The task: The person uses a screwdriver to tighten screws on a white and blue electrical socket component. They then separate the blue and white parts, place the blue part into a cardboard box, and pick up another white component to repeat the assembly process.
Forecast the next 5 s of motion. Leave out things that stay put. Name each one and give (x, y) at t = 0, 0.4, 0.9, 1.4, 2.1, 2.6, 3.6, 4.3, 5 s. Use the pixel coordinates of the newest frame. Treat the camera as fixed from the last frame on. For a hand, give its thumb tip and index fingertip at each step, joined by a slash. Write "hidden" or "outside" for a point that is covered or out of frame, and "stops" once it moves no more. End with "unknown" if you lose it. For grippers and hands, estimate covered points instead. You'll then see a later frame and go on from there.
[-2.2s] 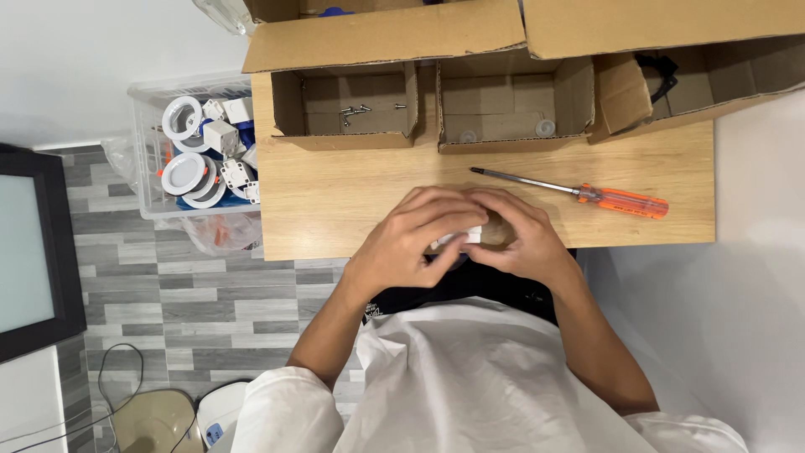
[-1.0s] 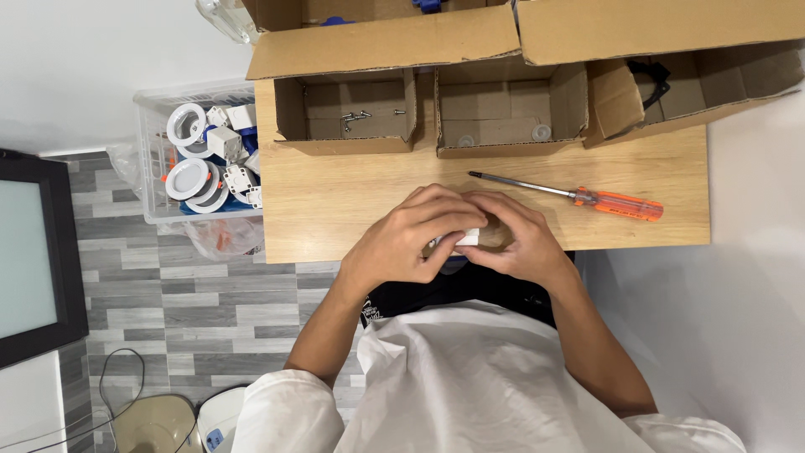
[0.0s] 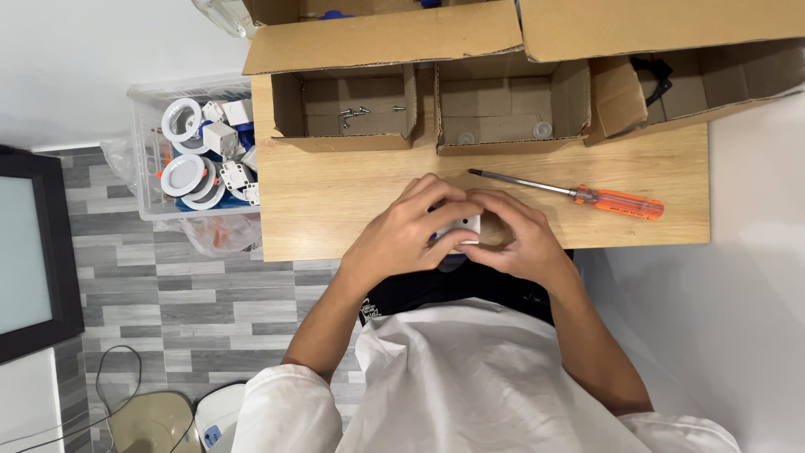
white and blue socket: (457, 228) (460, 231) (455, 226) (454, 226) (436, 220) (422, 206) (439, 205) stops
orange-handled screwdriver: (575, 193) (575, 193) (575, 193) (575, 193) (576, 196) (590, 216) (568, 240) stops
white plastic cap nut: hidden hidden (462, 170) (457, 91) stops
left hand: (477, 236)/(481, 213) (471, 231)/(488, 224) (475, 190)/(467, 182) (480, 184)/(483, 180) (419, 241)/(466, 207) (440, 238)/(425, 186) (464, 226)/(437, 186) stops
right hand: (461, 242)/(470, 200) (460, 242)/(469, 198) (461, 244)/(468, 198) (460, 245)/(468, 201) (597, 216)/(619, 189) (617, 230)/(644, 222) (622, 242)/(620, 235) (602, 250)/(610, 233) (608, 245)/(606, 227)

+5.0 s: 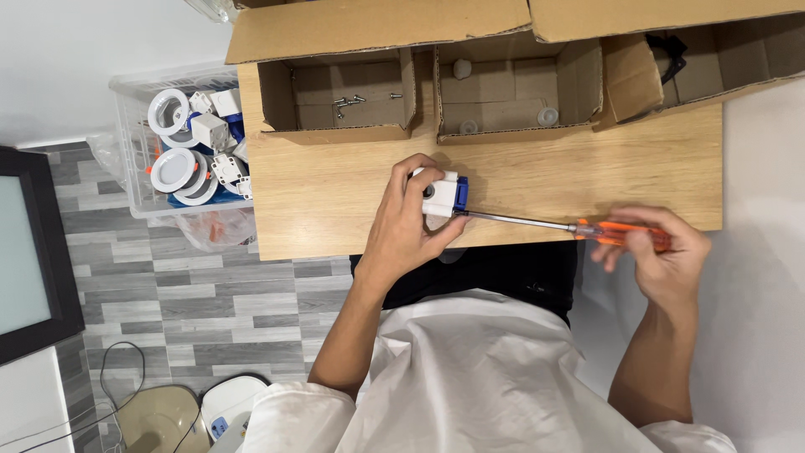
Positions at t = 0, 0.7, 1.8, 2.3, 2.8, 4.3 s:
left hand: (467, 217)/(442, 173) (466, 217)/(441, 174) (461, 219)/(439, 173) (452, 218)/(439, 174) stops
right hand: (620, 231)/(617, 212) (620, 224)/(612, 222) (621, 232)/(613, 218) (608, 247)/(623, 225) (612, 241)/(627, 228) (620, 236)/(621, 219)

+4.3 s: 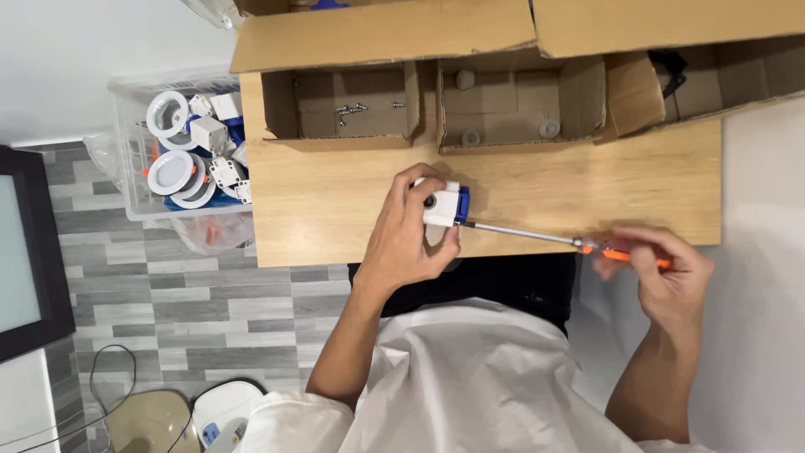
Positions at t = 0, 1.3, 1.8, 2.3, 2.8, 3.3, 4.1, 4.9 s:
orange-handled screwdriver: (576, 242) (572, 243) (573, 244) (573, 243) (575, 243) (585, 247) (593, 247) (608, 224)
left hand: (453, 228)/(440, 184) (452, 228)/(440, 184) (453, 228)/(440, 185) (452, 229)/(440, 185) (455, 228)/(442, 182) (464, 245)/(457, 221) (408, 139)/(404, 126) (480, 238)/(456, 177)
right hand: (619, 248)/(620, 232) (621, 242)/(612, 241) (620, 254)/(614, 230) (600, 264)/(621, 242) (607, 259)/(619, 243) (622, 266)/(636, 251) (634, 266)/(648, 247) (658, 253)/(664, 236)

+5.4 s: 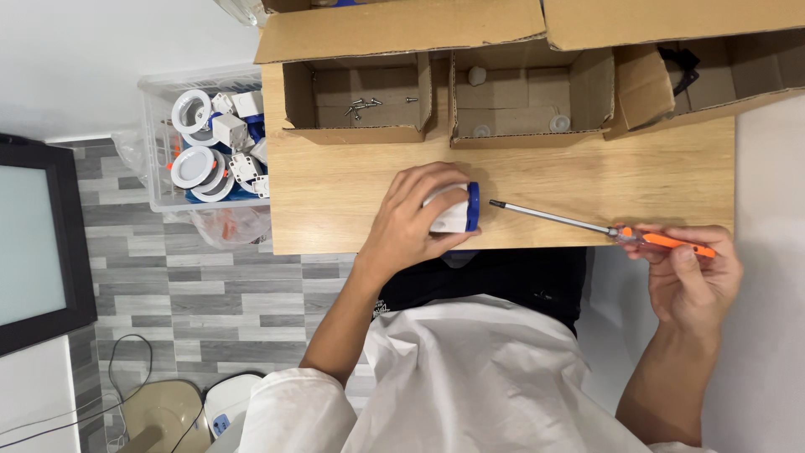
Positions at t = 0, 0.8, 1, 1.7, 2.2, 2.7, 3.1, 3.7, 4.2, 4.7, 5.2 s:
orange-handled screwdriver: (610, 232) (588, 245) (588, 246) (581, 247) (579, 251) (583, 245) stops
left hand: (482, 227)/(468, 194) (482, 236)/(469, 211) (484, 240)/(469, 212) (479, 232)/(471, 215) (478, 231)/(471, 214) (479, 232)/(471, 214) (479, 231)/(472, 212) (482, 233)/(472, 211) (467, 234)/(472, 213) stops
right hand: (681, 248)/(674, 236) (657, 252)/(647, 244) (655, 250)/(644, 243) (629, 258)/(626, 243) (640, 248)/(620, 233) (624, 261)/(628, 250) (633, 244)/(623, 238) (627, 253)/(618, 234) (622, 263)/(637, 241) (627, 255)/(636, 244) (636, 243)/(630, 237)

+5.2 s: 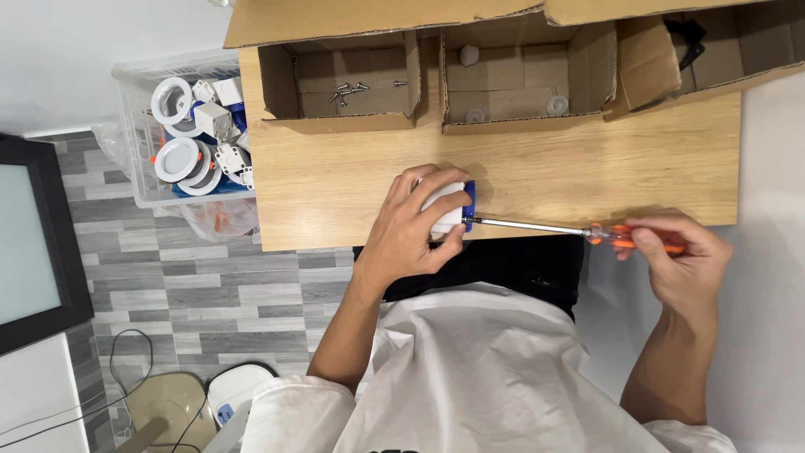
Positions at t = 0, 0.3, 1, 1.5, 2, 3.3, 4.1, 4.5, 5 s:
orange-handled screwdriver: (585, 233) (587, 230) (586, 234) (584, 234) (582, 236) (587, 236) (585, 236) (595, 238) (562, 219)
small silver screw: hidden hidden (465, 220) (465, 220) (465, 219) (466, 221) (465, 222) (470, 219) (437, 200)
left hand: (462, 222)/(469, 203) (462, 222)/(469, 203) (463, 223)/(468, 202) (464, 222)/(467, 202) (464, 221)/(468, 202) (463, 223)/(467, 203) (462, 223)/(466, 204) (467, 225)/(468, 202) (410, 224)/(426, 172)
right hand: (638, 227)/(632, 222) (629, 241)/(642, 231) (622, 246)/(639, 233) (630, 237)/(630, 229) (637, 230)/(623, 231) (619, 255)/(637, 239) (626, 256)/(640, 245) (633, 265)/(653, 260) (600, 247)/(624, 236)

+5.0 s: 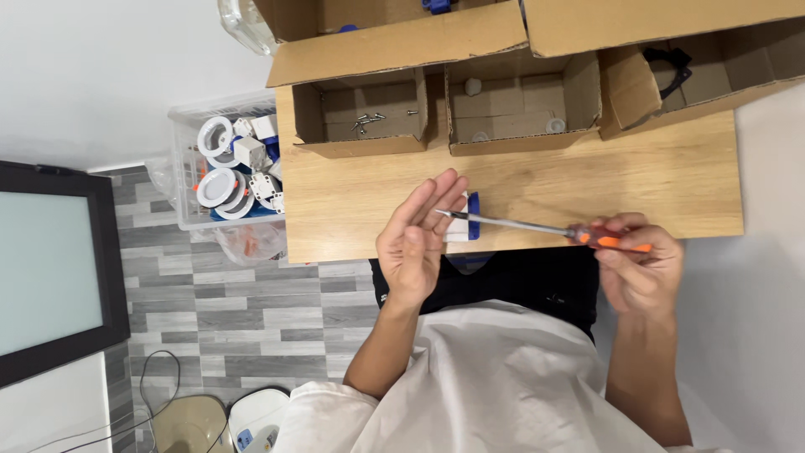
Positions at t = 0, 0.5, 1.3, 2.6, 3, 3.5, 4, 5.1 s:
white and blue socket: (458, 218) (458, 218) (458, 218) (465, 198) (464, 197) (467, 201) stops
orange-handled screwdriver: (563, 232) (545, 223) (591, 225) (621, 222) (606, 225) (604, 234) (602, 238) (596, 237)
small silver screw: (441, 213) (404, 192) hidden hidden hidden hidden hidden hidden
left hand: (414, 229)/(429, 184) (399, 199)/(405, 179) (425, 174)/(416, 153) (491, 215)/(479, 197) (489, 218)/(481, 196) (489, 217)/(489, 201) (473, 215)/(489, 204) (475, 214)/(489, 204)
right hand: (601, 257)/(622, 246) (583, 250)/(600, 239) (656, 229)/(639, 218) (701, 231)/(686, 223) (684, 232)/(673, 224) (664, 226)/(654, 234) (640, 252)/(653, 232) (637, 255)/(643, 230)

